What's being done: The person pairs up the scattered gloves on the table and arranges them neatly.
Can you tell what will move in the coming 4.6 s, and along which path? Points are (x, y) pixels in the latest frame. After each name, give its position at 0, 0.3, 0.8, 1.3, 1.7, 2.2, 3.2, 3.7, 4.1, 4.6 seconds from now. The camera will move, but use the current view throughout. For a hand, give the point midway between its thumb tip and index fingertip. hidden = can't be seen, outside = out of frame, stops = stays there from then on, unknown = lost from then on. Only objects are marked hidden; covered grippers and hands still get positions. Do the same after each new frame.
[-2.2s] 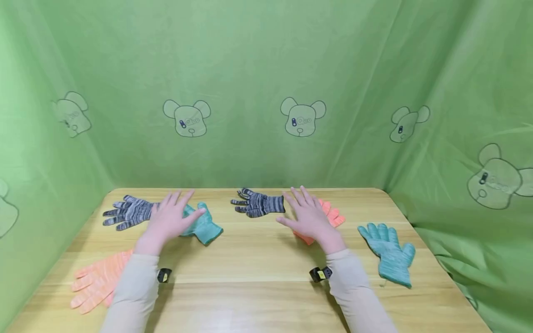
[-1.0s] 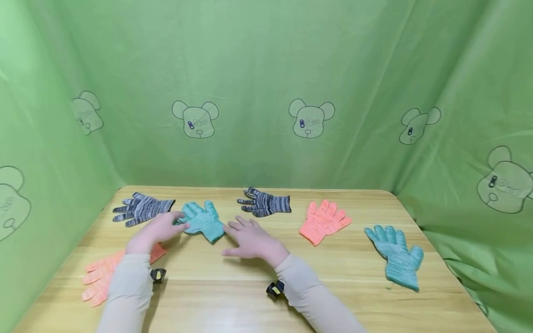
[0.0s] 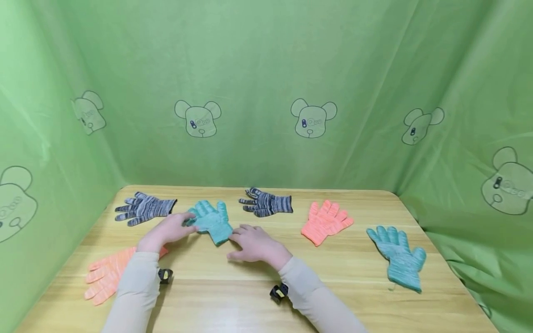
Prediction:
teal knit glove: (212, 222) (215, 227) (221, 236) (222, 242) (222, 242) (223, 243) (230, 244) stops
left hand: (211, 219) (214, 220) (224, 224) (227, 225) (221, 227) (224, 239) (228, 230) (235, 223) (258, 217) (294, 217)
right hand: (241, 244) (241, 255) (240, 273) (240, 272) (253, 242) (256, 247) (263, 242) (280, 234) (310, 230) (350, 230)

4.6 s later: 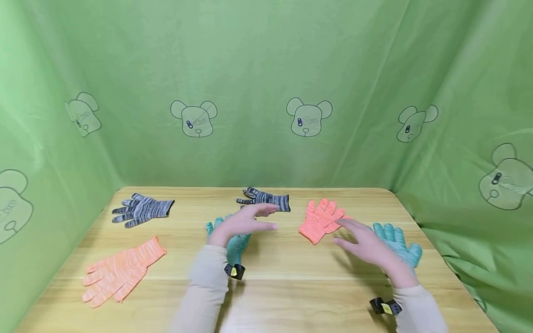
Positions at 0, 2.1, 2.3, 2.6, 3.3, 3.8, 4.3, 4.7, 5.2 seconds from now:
teal knit glove: (399, 248) hidden (394, 253) (388, 252) (379, 253) stops
left hand: (291, 215) (377, 241) (380, 244) (381, 248) (373, 249) (372, 252) (372, 252) (372, 251) (368, 248)

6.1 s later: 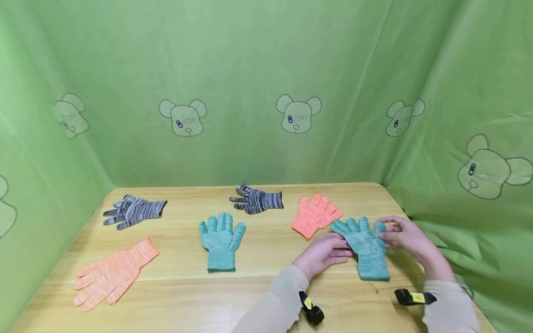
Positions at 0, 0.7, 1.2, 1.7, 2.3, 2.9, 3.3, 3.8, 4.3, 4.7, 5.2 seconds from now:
teal knit glove: (366, 245) (358, 242) (349, 239) (338, 234) (321, 225) (301, 225) (286, 222) (267, 222) (252, 223) (237, 225) (227, 232)
left hand: (358, 240) (352, 234) (343, 229) (334, 224) (317, 216) (297, 214) (282, 211) (264, 212) (248, 213) (233, 214) (224, 217)
right hand: (389, 228) (383, 226) (374, 224) (364, 219) (347, 211) (326, 210) (312, 209) (295, 208) (279, 209) (266, 211) (254, 216)

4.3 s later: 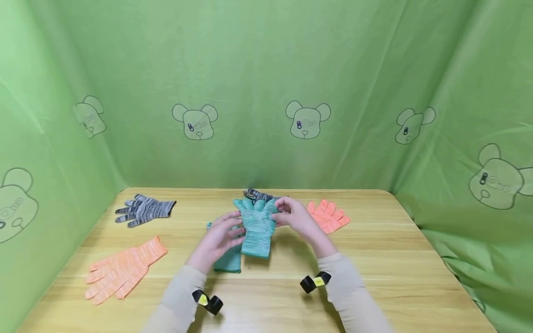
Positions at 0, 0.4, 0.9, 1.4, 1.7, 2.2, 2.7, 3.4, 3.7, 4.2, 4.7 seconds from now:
teal knit glove: (258, 226) (243, 227) (233, 233) (232, 238) (231, 239) stops
left hand: (255, 216) (240, 216) (231, 219) (229, 223) (228, 223) (223, 222) (225, 222) (221, 219) (219, 221) (218, 227) (217, 226)
right hand: (285, 212) (272, 214) (261, 219) (259, 224) (258, 225) (264, 223) (268, 223) (265, 222) stops

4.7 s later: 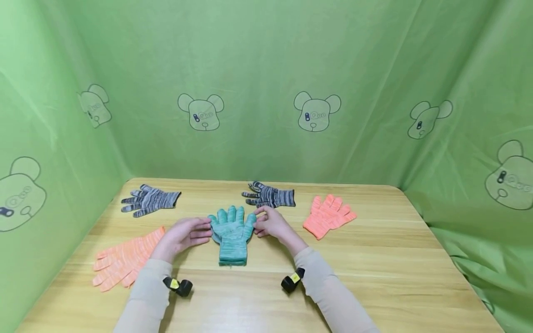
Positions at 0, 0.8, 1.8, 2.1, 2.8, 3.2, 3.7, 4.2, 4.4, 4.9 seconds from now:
left hand: (221, 219) (228, 223) (228, 222) (232, 227) (235, 232) (234, 234) (228, 226) stops
right hand: (267, 218) (260, 229) (260, 230) (262, 234) (258, 240) (258, 242) (267, 225) (264, 225) (263, 227) (264, 229)

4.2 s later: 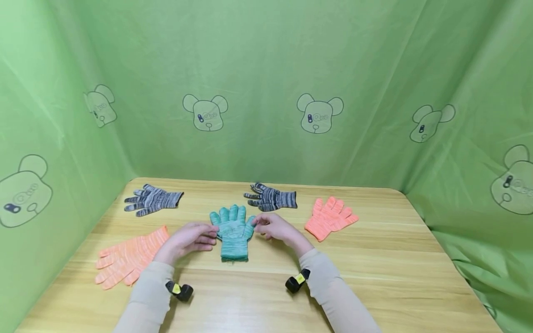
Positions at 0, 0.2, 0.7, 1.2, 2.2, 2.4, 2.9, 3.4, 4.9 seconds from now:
left hand: (231, 228) (231, 229) (230, 228) (230, 212) (231, 211) (231, 211) (230, 206) (235, 209) (239, 210)
right hand: (266, 226) (265, 228) (266, 230) (262, 216) (256, 214) (257, 214) (256, 211) (254, 218) (254, 218)

